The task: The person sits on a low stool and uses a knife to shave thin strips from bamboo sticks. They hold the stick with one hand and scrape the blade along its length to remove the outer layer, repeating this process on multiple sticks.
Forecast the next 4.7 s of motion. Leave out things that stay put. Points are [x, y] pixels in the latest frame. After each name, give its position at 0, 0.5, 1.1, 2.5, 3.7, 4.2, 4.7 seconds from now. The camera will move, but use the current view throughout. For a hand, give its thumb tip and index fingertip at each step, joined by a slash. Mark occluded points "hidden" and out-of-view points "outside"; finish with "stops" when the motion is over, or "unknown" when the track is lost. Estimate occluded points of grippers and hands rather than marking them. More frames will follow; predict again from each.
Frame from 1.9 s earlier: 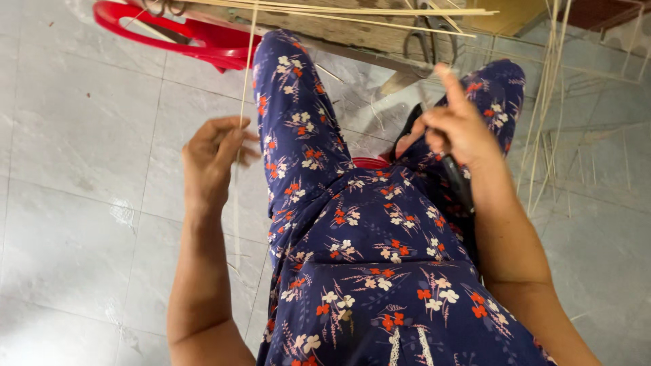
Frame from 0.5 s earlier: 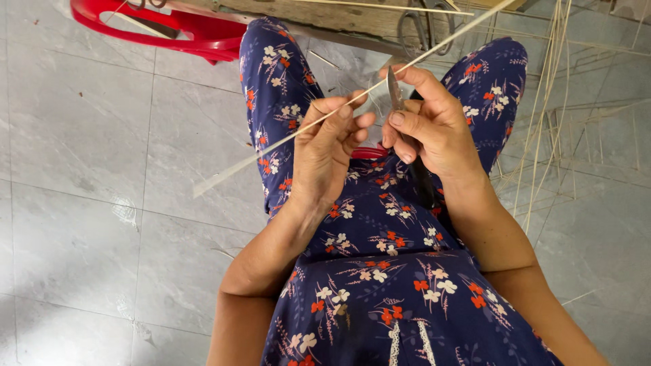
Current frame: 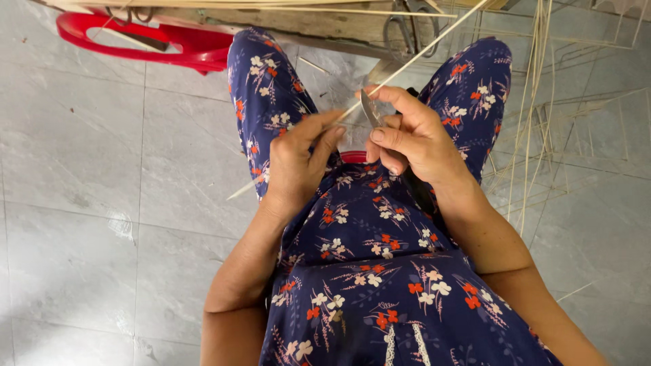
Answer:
knife with black handle: [387, 142] [427, 116] [436, 113] [430, 155] [527, 199] [461, 154] [422, 129]
thin bamboo strip: [361, 102] [345, 119] [363, 117] [316, 164] [555, 66] hidden hidden
left hand: [341, 126]/[343, 108] [291, 165]/[295, 157] [322, 151]/[329, 142] [291, 177]/[299, 163] outside outside outside
right hand: [376, 131]/[364, 93] [420, 99]/[410, 63] [432, 100]/[425, 65] [390, 142]/[383, 118] [544, 125]/[546, 121] [495, 107]/[464, 102] [422, 99]/[396, 98]

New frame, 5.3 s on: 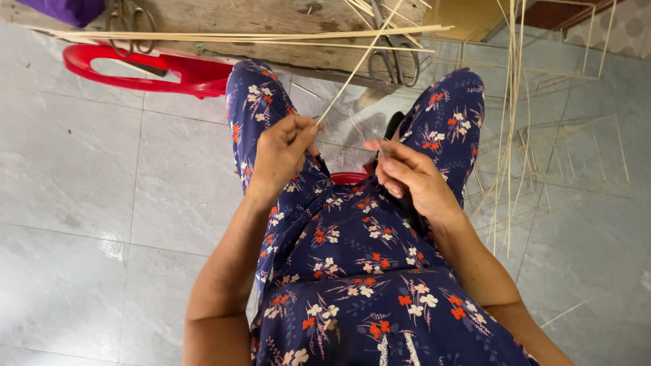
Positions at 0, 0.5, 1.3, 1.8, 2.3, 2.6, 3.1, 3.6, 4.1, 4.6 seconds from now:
knife with black handle: [397, 183] [380, 169] [473, 152] [497, 142] [517, 149] [401, 178] [371, 184] [392, 166] [413, 151] [393, 166]
thin curved bamboo strip: [341, 91] [369, 148] [361, 172] [372, 168] [300, 145] [316, 148] [341, 167] [340, 168] [336, 171] [357, 167]
left hand: [315, 129]/[321, 129] [318, 188]/[322, 186] [269, 223]/[273, 219] [262, 223]/[266, 216] [257, 199]/[265, 197] [293, 175]/[301, 173] [323, 178]/[330, 175] [303, 190]/[311, 187] [269, 210]/[273, 206] [338, 186]/[343, 178]
right hand: [387, 162]/[369, 145] [374, 167]/[362, 143] [462, 132]/[460, 108] [492, 122]/[491, 100] [527, 114]/[539, 87] [395, 179]/[384, 135] [357, 189]/[347, 152] [382, 168]/[375, 137] [404, 153]/[396, 126] [382, 170]/[374, 139]

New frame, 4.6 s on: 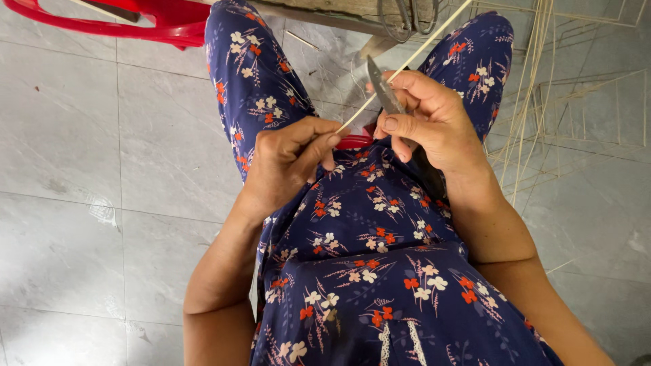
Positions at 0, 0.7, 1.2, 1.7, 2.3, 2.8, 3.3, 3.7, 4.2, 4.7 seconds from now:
knife with black handle: [397, 115] [417, 101] [470, 79] [507, 80] [395, 149] [395, 130] [428, 125] [417, 132] [572, 108] [493, 150]
thin curved bamboo strip: [356, 115] [356, 116] [363, 120] [266, 144] [154, 146] [23, 147] [281, 74] [300, 56] [294, 71] [357, 64]
left hand: [335, 140]/[341, 131] [306, 158]/[311, 151] [299, 161]/[306, 151] [255, 148]/[263, 138] unknown
right hand: [385, 119]/[375, 84] [407, 102]/[400, 73] [459, 82]/[457, 50] [500, 68]/[503, 35] [373, 121]/[367, 104] [378, 118]/[373, 114] [402, 120]/[393, 100] [399, 124]/[411, 119] [554, 94]/[554, 87] [511, 114]/[473, 113]

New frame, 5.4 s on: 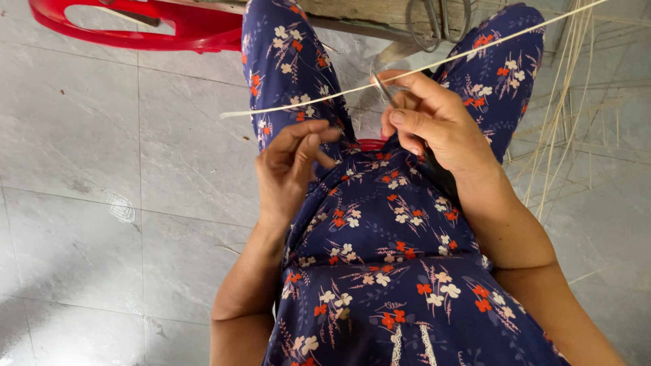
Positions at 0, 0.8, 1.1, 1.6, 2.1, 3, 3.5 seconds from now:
knife with black handle: [405, 122] [420, 113] [412, 115] [422, 112] [450, 104] [500, 88] [459, 144]
thin curved bamboo strip: [407, 74] [370, 113] [370, 112] [370, 120] [350, 136] [294, 130] [340, 151]
left hand: [315, 132]/[323, 121] [326, 149]/[326, 146] [325, 155]/[324, 129] [332, 152]/[342, 144] [300, 174]/[307, 166] [260, 169]/[267, 160] [352, 154]/[353, 147]
right hand: [393, 111]/[378, 77] [408, 107]/[401, 81] [400, 114]/[391, 88] [411, 109]/[402, 85] [435, 92]/[429, 70] [492, 62]/[499, 27] [429, 136]/[431, 128]

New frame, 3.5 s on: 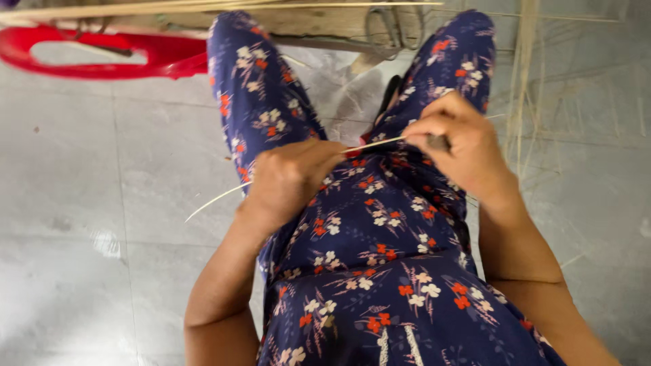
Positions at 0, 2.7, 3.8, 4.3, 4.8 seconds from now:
knife with black handle: [440, 144] [408, 110] [347, 114] [359, 132] [361, 141]
bamboo strip with split end: hidden hidden [283, 184] [285, 149] [300, 148]
right hand: [412, 138]/[413, 130] [399, 96]/[387, 96] [320, 136]/[322, 139] [377, 135]/[353, 67] [376, 141]/[348, 82]

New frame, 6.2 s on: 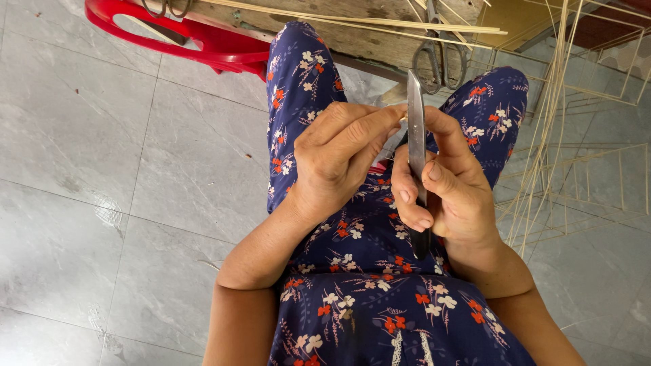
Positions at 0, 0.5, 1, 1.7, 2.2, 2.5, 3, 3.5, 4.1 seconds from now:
knife with black handle: [417, 163] [417, 161] [415, 151] [445, 149] [429, 150] [427, 152] [447, 146] [440, 138] [455, 131]
bamboo strip with split end: [366, 155] [368, 155] [374, 148] [399, 125] [392, 113] [393, 104] [356, 160] [431, 127] [395, 89]
left hand: [391, 127]/[399, 106] [385, 128]/[400, 105] [396, 120]/[402, 104] [399, 130]/[406, 107] [390, 121]/[403, 93] [393, 109]/[404, 87] [400, 127]/[412, 96] [395, 134]/[436, 105] [393, 125]/[384, 103]
right hand: [435, 166]/[414, 110] [432, 162]/[415, 113] [435, 151]/[421, 103] [466, 142]/[447, 87] [449, 143]/[421, 85] [450, 147]/[420, 86] [469, 150]/[438, 76] [467, 135]/[425, 124] [439, 147]/[431, 153]

